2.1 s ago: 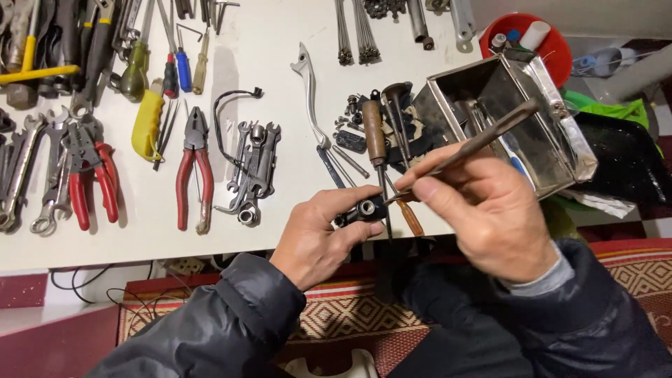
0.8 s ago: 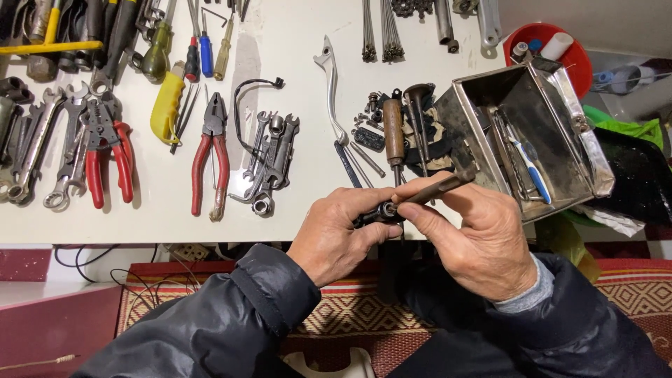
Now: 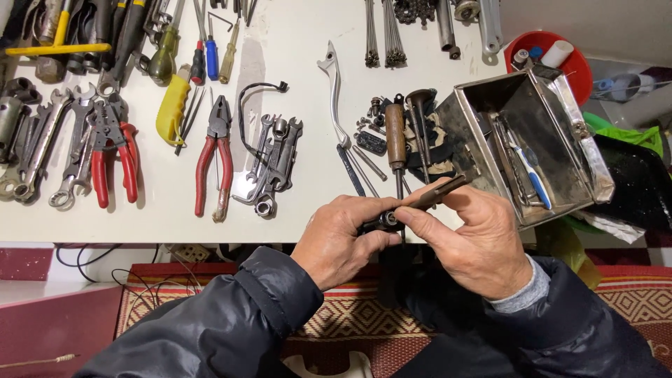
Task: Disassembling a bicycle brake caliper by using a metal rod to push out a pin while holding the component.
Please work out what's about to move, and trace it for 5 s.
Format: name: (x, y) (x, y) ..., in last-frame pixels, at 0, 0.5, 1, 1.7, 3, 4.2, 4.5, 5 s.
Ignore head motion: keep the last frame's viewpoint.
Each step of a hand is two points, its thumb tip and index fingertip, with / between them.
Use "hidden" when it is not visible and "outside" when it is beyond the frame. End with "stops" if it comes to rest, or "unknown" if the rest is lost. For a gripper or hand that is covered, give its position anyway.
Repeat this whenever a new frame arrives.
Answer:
left hand: (395, 239)/(409, 197) (395, 238)/(400, 198) (397, 239)/(402, 200) (392, 245)/(396, 208) (393, 241)/(394, 200) stops
right hand: (404, 210)/(406, 202) (407, 211)/(403, 206) (411, 206)/(407, 200) (403, 217)/(398, 217) (405, 211)/(407, 205) (403, 213)/(404, 209) (398, 215)/(397, 210) (400, 214)/(397, 202)

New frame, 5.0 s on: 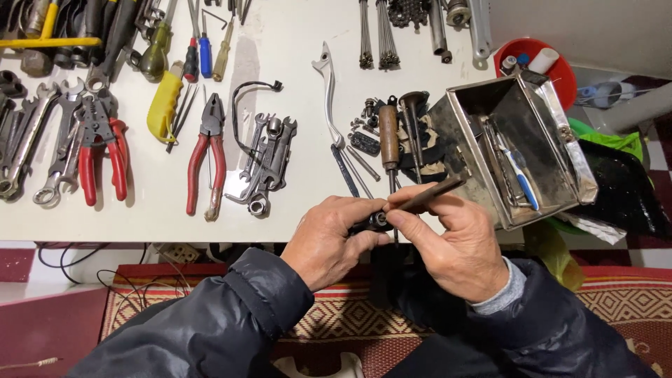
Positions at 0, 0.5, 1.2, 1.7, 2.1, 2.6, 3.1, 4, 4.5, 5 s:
dark metal pin punch: (424, 196) (423, 190) (424, 191) (426, 188) (428, 189) (423, 184) (423, 178) (423, 188) (434, 185) (440, 174)
right hand: (394, 213)/(391, 201) (411, 207)/(402, 185) (410, 208)/(404, 195) (409, 208)/(403, 198) (413, 206)/(409, 176) (405, 205)/(398, 197) (404, 202)/(397, 194) (400, 209)/(394, 199) (406, 204)/(405, 195) (430, 176)/(441, 178)

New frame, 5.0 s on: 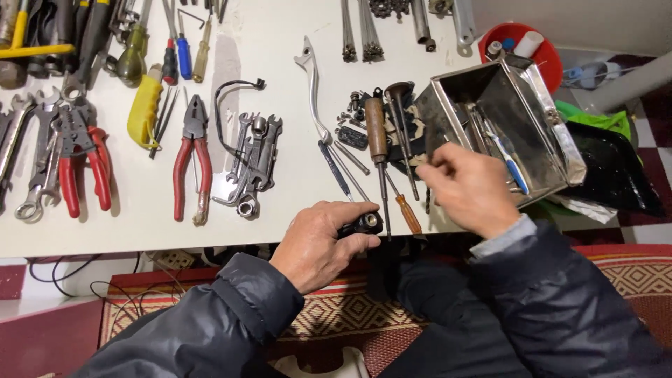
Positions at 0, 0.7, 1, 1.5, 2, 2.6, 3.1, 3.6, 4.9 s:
black brake component: (363, 224) (363, 224) (363, 224) (363, 225) (365, 229) (363, 230) (353, 216) (344, 208) (340, 203)
dark metal pin punch: (429, 163) (408, 184) (411, 198) stops
long gray steel rod: (352, 177) (352, 177) (352, 177) (352, 177) (352, 177) (352, 177) (352, 177) (361, 181) (404, 144)
left hand: (378, 240)/(376, 206) (377, 238)/(376, 206) (376, 239)/(375, 206) (377, 239)/(377, 208) (380, 247)/(378, 214) (376, 246)/(374, 212) (372, 227)/(370, 199) (364, 219)/(363, 197) (357, 215)/(353, 185)
right hand: (420, 166)/(431, 167) (411, 195)/(423, 191) (417, 189)/(424, 187) (407, 179)/(418, 176) (411, 175)/(421, 175) (393, 181)/(392, 177) (369, 198)/(378, 200) (368, 192)/(375, 197) (425, 134)/(414, 125)

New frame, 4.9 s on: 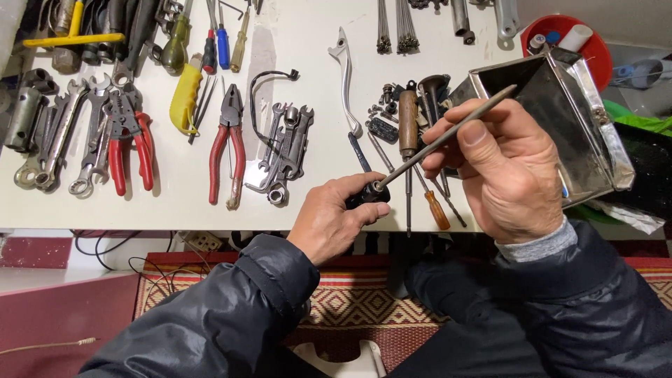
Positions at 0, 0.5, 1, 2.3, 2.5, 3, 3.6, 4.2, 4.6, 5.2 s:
black brake component: (370, 195) (374, 198) (375, 199) (377, 201) (377, 200) (380, 203) (379, 202) (382, 209) stops
long gray steel rod: (446, 135) (428, 148) (426, 153) (438, 164) (441, 164) (439, 164) (437, 152) (433, 150) (436, 153) (436, 148)
left hand: (386, 208)/(384, 178) (389, 213)/(387, 181) (389, 215)/(388, 184) (390, 219)/(392, 185) (392, 216)/(394, 184) (393, 218)/(395, 187) (394, 217)/(393, 186) (397, 223)/(398, 196) (397, 226)/(398, 197) (395, 223)/(389, 200)
right hand: (466, 127)/(454, 117) (436, 146)/(427, 136) (430, 146)/(429, 144) (409, 173)/(411, 165) (414, 176)/(409, 174) (408, 173)/(409, 176) (416, 163)/(417, 158) (420, 160)/(425, 129) (414, 166)/(418, 146) (422, 164)/(423, 134)

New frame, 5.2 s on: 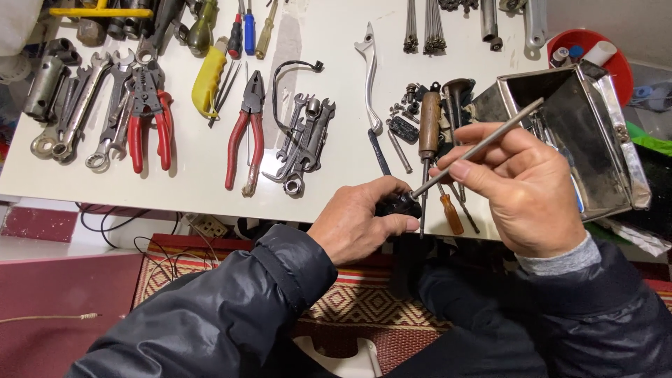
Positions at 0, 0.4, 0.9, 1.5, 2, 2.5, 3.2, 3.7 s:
black brake component: (400, 206) (399, 206) (397, 206) (394, 207) (393, 202) (389, 194) (395, 210) (389, 220)
long gray steel rod: (478, 148) (486, 145) (488, 140) (494, 135) (472, 141) (478, 143) (453, 159) (477, 163)
left hand: (416, 223)/(410, 199) (415, 225)/(407, 198) (414, 225)/(406, 198) (411, 226)/(404, 201) (412, 216)/(409, 187) (415, 205)/(410, 185) (429, 217)/(415, 225) (418, 233)/(410, 238)
right hand: (452, 165)/(455, 135) (468, 158)/(475, 121) (484, 139)/(509, 97) (485, 135)/(496, 116) (462, 138)/(472, 129) (479, 130)/(501, 105) (459, 149)/(489, 101) (486, 151)/(498, 98)

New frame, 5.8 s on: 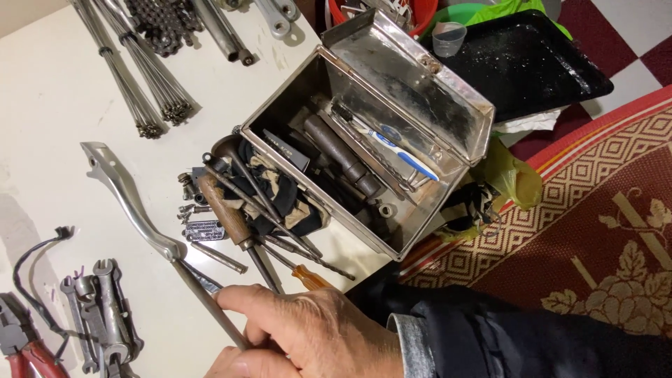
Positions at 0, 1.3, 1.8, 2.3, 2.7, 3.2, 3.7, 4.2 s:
long gray steel rod: (220, 317) (217, 323) (199, 333) (196, 344) (219, 358) (225, 308) outside outside
right hand: (234, 355)/(229, 319) (242, 362)/(219, 314) outside/(205, 326) outside/(179, 272) (209, 367)/(179, 324) (191, 341)/(181, 312) outside outside

